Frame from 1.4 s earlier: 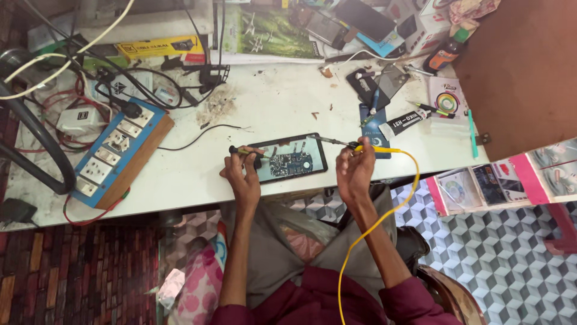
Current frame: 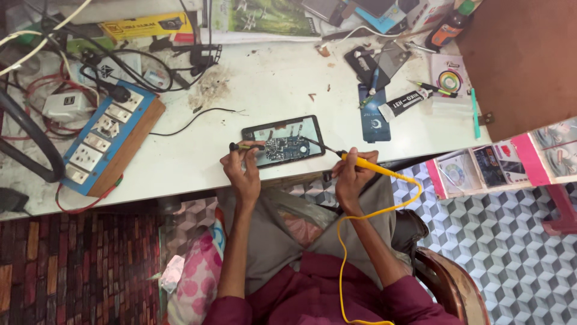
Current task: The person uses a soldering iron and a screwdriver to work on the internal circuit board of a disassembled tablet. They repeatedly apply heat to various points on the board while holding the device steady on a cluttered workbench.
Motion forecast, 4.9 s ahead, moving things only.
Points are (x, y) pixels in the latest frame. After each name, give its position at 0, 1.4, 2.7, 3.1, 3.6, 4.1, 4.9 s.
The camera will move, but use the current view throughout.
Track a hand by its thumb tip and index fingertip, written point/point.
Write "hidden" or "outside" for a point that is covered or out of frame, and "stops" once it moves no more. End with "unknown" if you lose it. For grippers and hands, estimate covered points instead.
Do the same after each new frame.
yellow soldering iron: (353, 160) (353, 136) (334, 134) stops
small green and black screwdriver: (245, 146) (243, 143) (238, 142) stops
left hand: (252, 145)/(253, 143) (251, 141)/(250, 138) (246, 140)/(248, 139) (246, 138)/(245, 134) stops
right hand: (354, 146)/(357, 154) (346, 129)/(348, 125) (327, 116)/(330, 129) (321, 118)/(324, 128) stops

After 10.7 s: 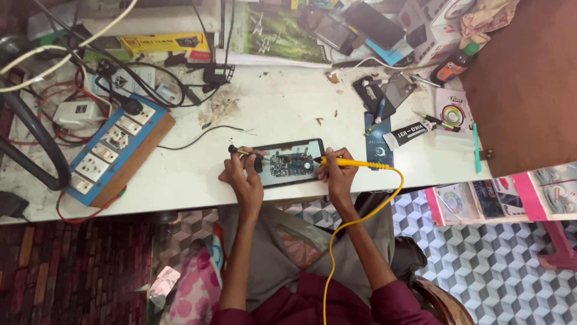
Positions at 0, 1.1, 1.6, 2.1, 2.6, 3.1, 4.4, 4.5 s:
yellow soldering iron: (336, 162) (310, 132) (304, 118) (331, 140) (343, 161) (343, 153) stops
right hand: (329, 147)/(329, 159) (295, 129)/(307, 142) (294, 114)/(299, 128) (314, 129)/(320, 143) (331, 143)/(331, 155) (333, 145)/(332, 141) (338, 139)/(329, 136) (333, 141)/(326, 136)

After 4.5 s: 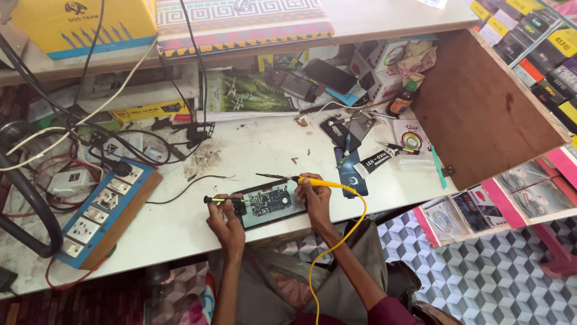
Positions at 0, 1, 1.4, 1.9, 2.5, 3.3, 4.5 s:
yellow soldering iron: (312, 181) (308, 193) (309, 194) (310, 193) (311, 195) (314, 196) (325, 182)
small green and black screwdriver: (220, 200) (223, 202) (224, 201) (225, 201) (228, 201) (232, 191) (227, 195)
left hand: (228, 195)/(229, 193) (229, 199)/(229, 197) (230, 199)/(230, 197) (231, 197)/(233, 194) (234, 197)/(236, 195) (238, 189)/(240, 188) (233, 190)/(233, 185)
right hand: (303, 174)/(297, 171) (300, 182)/(295, 187) (298, 182)/(297, 189) (300, 182)/(298, 189) (300, 184)/(299, 190) (304, 184)/(302, 191) (322, 168)/(312, 175)

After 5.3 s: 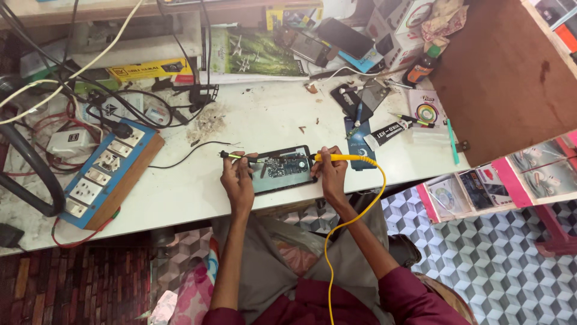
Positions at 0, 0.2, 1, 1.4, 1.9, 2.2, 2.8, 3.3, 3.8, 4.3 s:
yellow soldering iron: (329, 157) (327, 158) (329, 161) (327, 161) (327, 162) (326, 162) (325, 165) (313, 149) (332, 162) (328, 163)
right hand: (324, 143)/(319, 152) (321, 145)/(318, 154) (322, 148)/(321, 156) (320, 148)/(318, 156) (321, 148)/(318, 157) (320, 149)/(317, 157) (317, 152)/(318, 160) (299, 143)/(307, 156) (329, 147)/(323, 153) (323, 151)/(318, 158)

